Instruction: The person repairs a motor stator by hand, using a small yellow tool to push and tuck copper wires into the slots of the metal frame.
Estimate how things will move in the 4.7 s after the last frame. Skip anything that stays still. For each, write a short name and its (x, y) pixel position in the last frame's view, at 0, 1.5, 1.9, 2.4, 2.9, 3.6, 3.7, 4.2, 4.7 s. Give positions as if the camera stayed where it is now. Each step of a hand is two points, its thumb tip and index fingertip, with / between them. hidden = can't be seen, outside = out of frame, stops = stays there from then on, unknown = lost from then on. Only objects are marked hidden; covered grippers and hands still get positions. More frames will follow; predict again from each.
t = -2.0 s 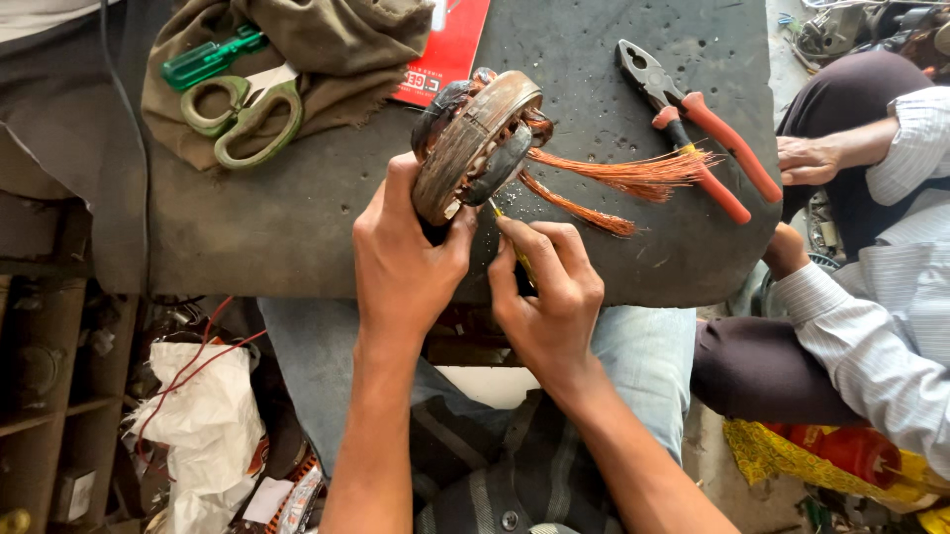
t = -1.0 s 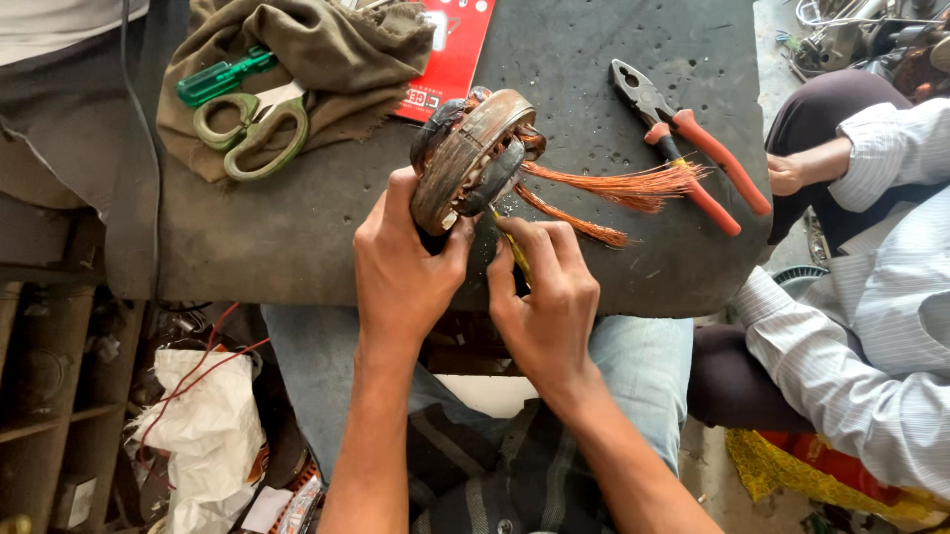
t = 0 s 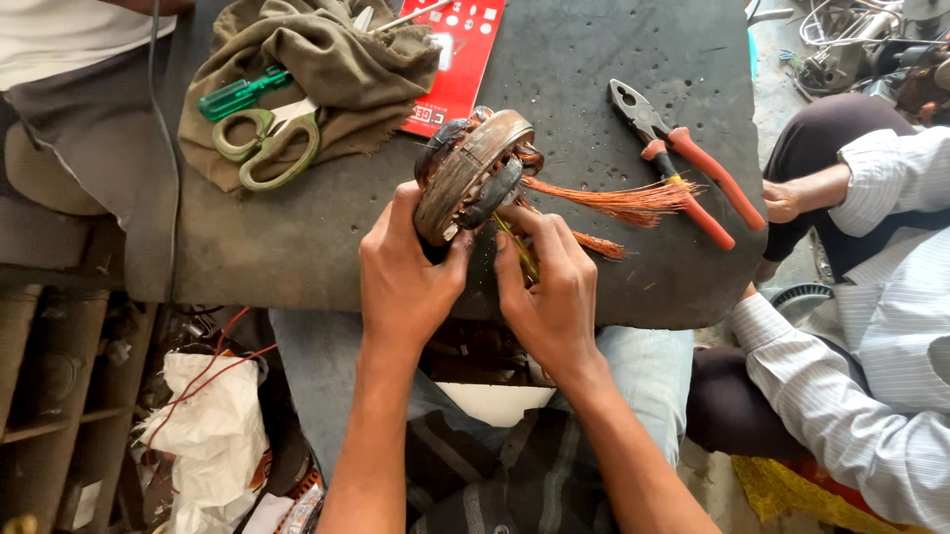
small yellow screwdriver: (518, 248) (512, 258) (528, 256) (491, 235) (478, 226) (487, 222) stops
left hand: (467, 226)/(432, 193) (468, 225)/(437, 193) (470, 223)/(435, 191) (461, 224)/(431, 188) (456, 223)/(432, 184) (454, 223)/(439, 175) (451, 222)/(440, 173) (450, 223)/(434, 179) (451, 221)/(432, 176)
right hand: (502, 236)/(505, 207) (495, 239)/(498, 211) (500, 221)/(511, 192) (483, 219)/(500, 204) (481, 211)/(504, 188) (478, 216)/(495, 191) stops

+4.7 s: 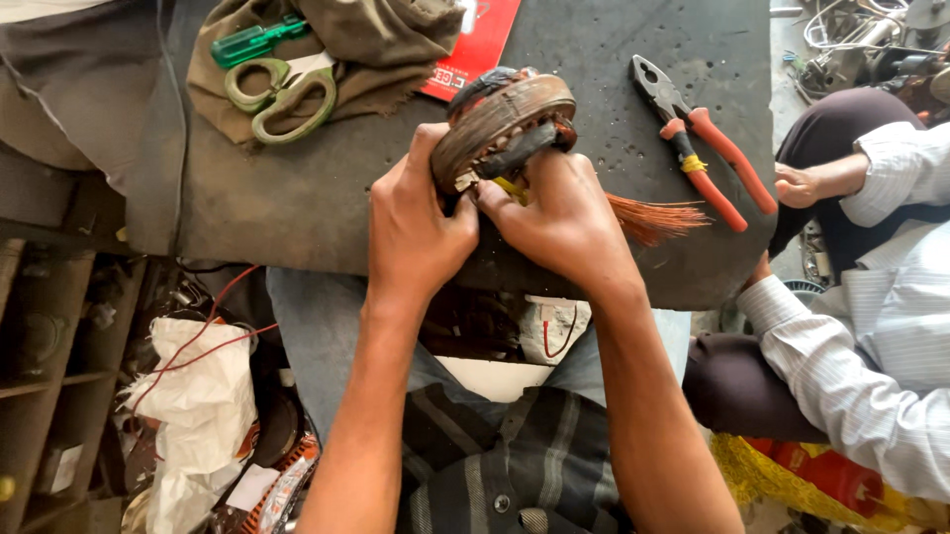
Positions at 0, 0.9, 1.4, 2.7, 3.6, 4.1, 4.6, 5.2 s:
motor stator with copper windings: (503, 131) (478, 105) (489, 107) (513, 120) (517, 116) stops
small yellow screwdriver: (509, 187) (490, 166) (513, 159) (613, 236) (694, 308) (529, 204) (521, 202) (527, 191)
left hand: (469, 184)/(455, 134) (479, 174)/(436, 129) (475, 175)/(442, 121) (493, 175)/(463, 133) (492, 171)/(466, 131) (486, 170)/(464, 125) (481, 173)/(469, 130) (481, 176)/(472, 130)
right hand: (490, 186)/(515, 178) (506, 162)/(487, 138) (495, 145)/(508, 112) (585, 188)/(601, 194) (666, 245)/(673, 254) (514, 185)/(526, 166) (512, 170)/(533, 163) (519, 161)/(536, 147)

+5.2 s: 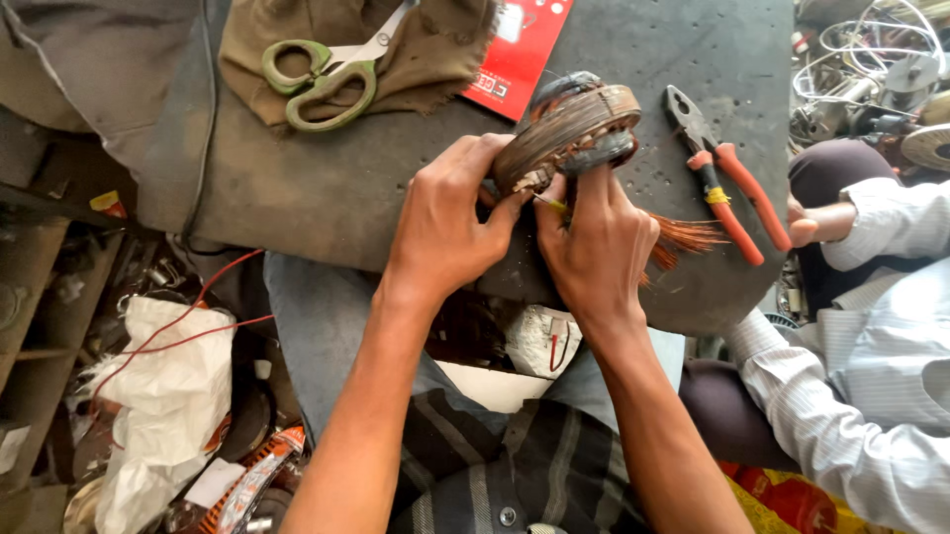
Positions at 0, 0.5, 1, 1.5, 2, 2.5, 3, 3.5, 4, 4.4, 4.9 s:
small yellow screwdriver: (560, 208) (568, 214) (578, 199) (572, 188) (575, 195) (594, 171) (706, 252) (642, 229) (633, 237) (716, 290) (710, 300)
right hand: (556, 177)/(574, 165) (549, 200)/(575, 174) (552, 175)/(579, 163) (554, 175)/(585, 165) (546, 181)/(572, 168) (578, 153)/(604, 163) (649, 211)/(646, 199) (600, 215)/(657, 173) (625, 215)/(626, 205) (681, 242)/(679, 250) (653, 262)/(697, 226)

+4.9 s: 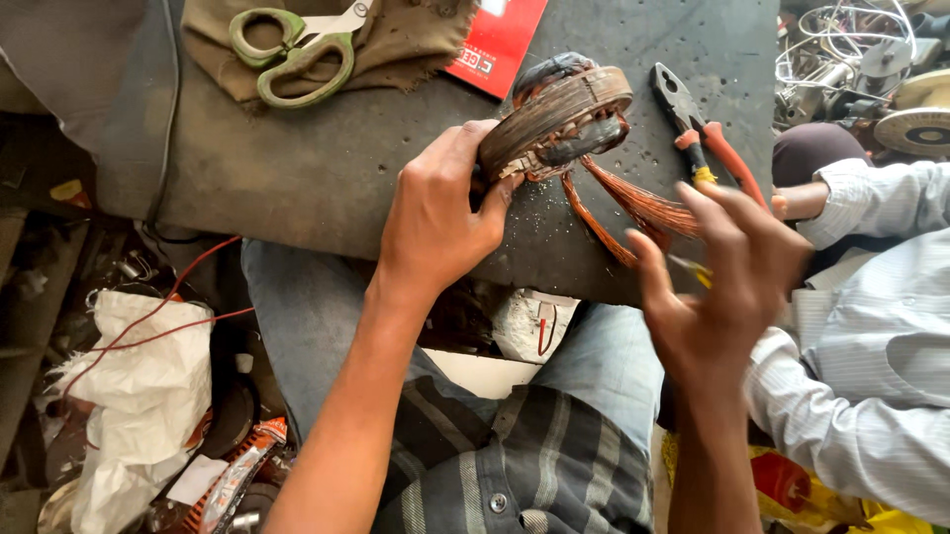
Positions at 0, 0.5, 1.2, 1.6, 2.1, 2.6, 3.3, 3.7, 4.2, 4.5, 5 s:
small yellow screwdriver: (701, 276) (738, 264) (580, 240) (582, 237) (566, 221) (563, 236) (566, 228) (584, 224) (563, 238) stops
left hand: (511, 176)/(503, 127) (515, 175)/(504, 127) (534, 184)/(511, 136) stops
right hand: (644, 240)/(687, 201) (717, 211)/(713, 216) (561, 223)/(569, 200) (569, 216)/(571, 202) (552, 217)/(571, 190) (551, 223)/(561, 197) (555, 214)/(570, 190) (569, 205)/(586, 182) (549, 219)/(558, 199) (553, 214)/(562, 194) (551, 211)/(559, 191)

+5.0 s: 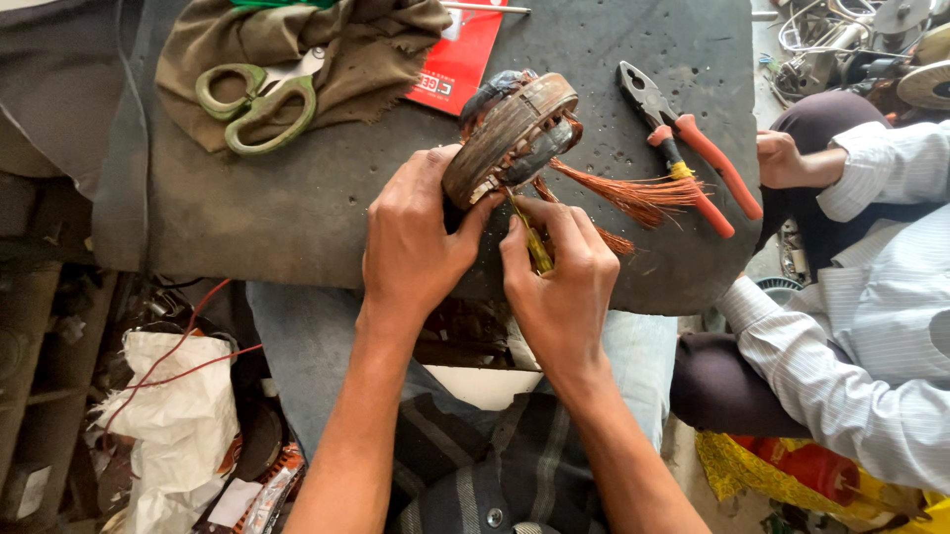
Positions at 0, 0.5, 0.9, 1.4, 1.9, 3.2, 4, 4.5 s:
small yellow screwdriver: (533, 242) (534, 239) (532, 234) (537, 239) (538, 240) (533, 188) (570, 236) (574, 235)
right hand: (517, 219)/(523, 200) (520, 219)/(528, 196) (516, 213)/(522, 192) (523, 218)/(531, 200) (523, 217)/(528, 199) (503, 175)/(524, 166) (563, 175)/(555, 187) (560, 178)/(539, 179)

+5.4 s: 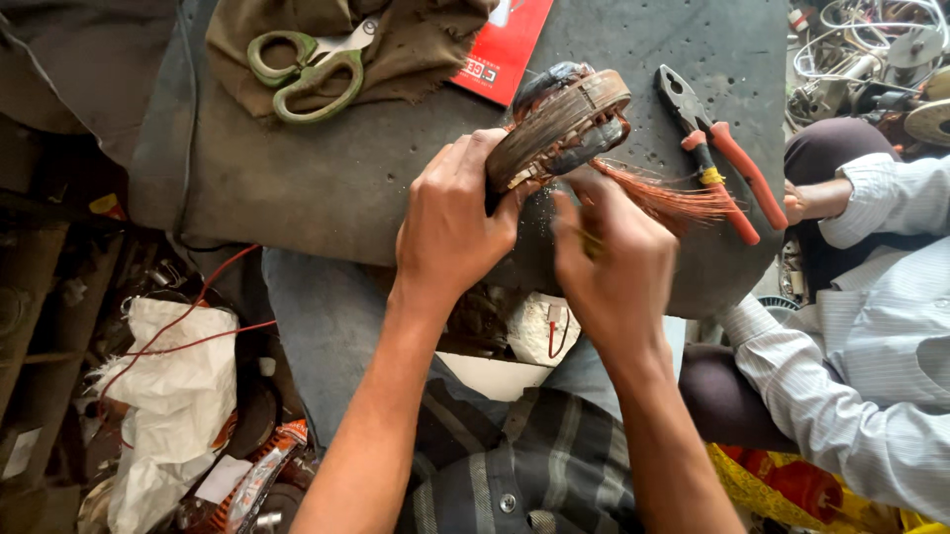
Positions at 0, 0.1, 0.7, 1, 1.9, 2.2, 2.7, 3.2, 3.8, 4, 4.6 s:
small yellow screwdriver: (589, 240) (567, 210) (579, 185) (581, 184) (589, 209) (629, 233) (652, 224) (633, 261) (548, 179) (546, 168) (542, 171)
right hand: (569, 195)/(585, 186) (553, 188)/(577, 173) (557, 178)/(574, 166) (553, 185)/(571, 164) (572, 169)/(584, 162) (597, 181)/(610, 170) (628, 173)/(628, 176) (609, 206)/(610, 187) (536, 185)/(557, 169) (535, 179)/(561, 166) (544, 170)/(555, 158)

